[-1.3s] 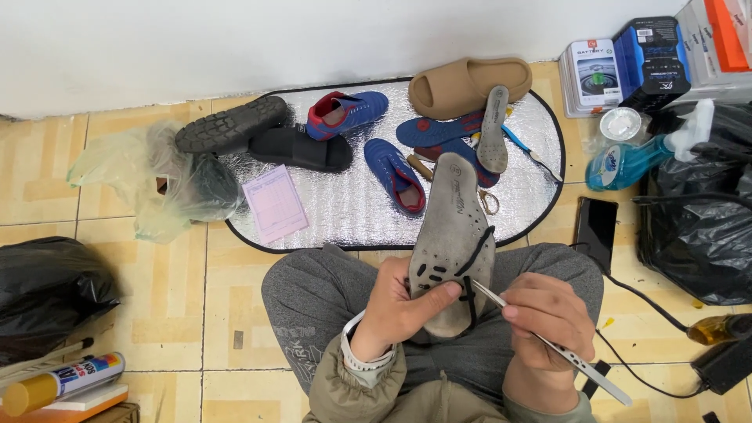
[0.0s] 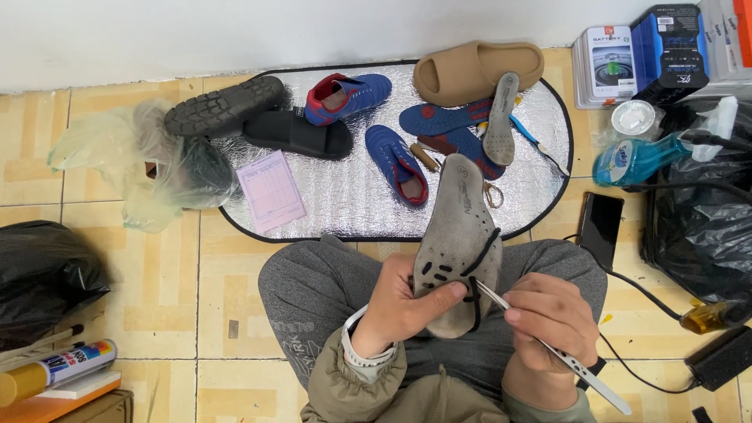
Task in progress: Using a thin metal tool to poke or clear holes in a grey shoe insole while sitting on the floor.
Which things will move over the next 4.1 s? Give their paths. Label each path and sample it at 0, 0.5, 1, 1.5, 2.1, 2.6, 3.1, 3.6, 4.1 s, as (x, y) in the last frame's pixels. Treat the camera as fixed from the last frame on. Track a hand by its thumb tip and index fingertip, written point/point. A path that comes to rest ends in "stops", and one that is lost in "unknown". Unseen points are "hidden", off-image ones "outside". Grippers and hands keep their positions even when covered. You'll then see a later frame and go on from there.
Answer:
long metal tweezers: (553, 348) (546, 349) (545, 351) (550, 352) (548, 349) (549, 352) (547, 349) (548, 348) (550, 332)
right hand: (513, 330)/(511, 318) (508, 328)/(504, 321) (506, 332)/(504, 321) (510, 333)/(509, 320) (507, 325)/(504, 319) (508, 332)/(506, 321) (504, 325)/(501, 316) (509, 324)/(504, 317) (507, 313)/(503, 307)

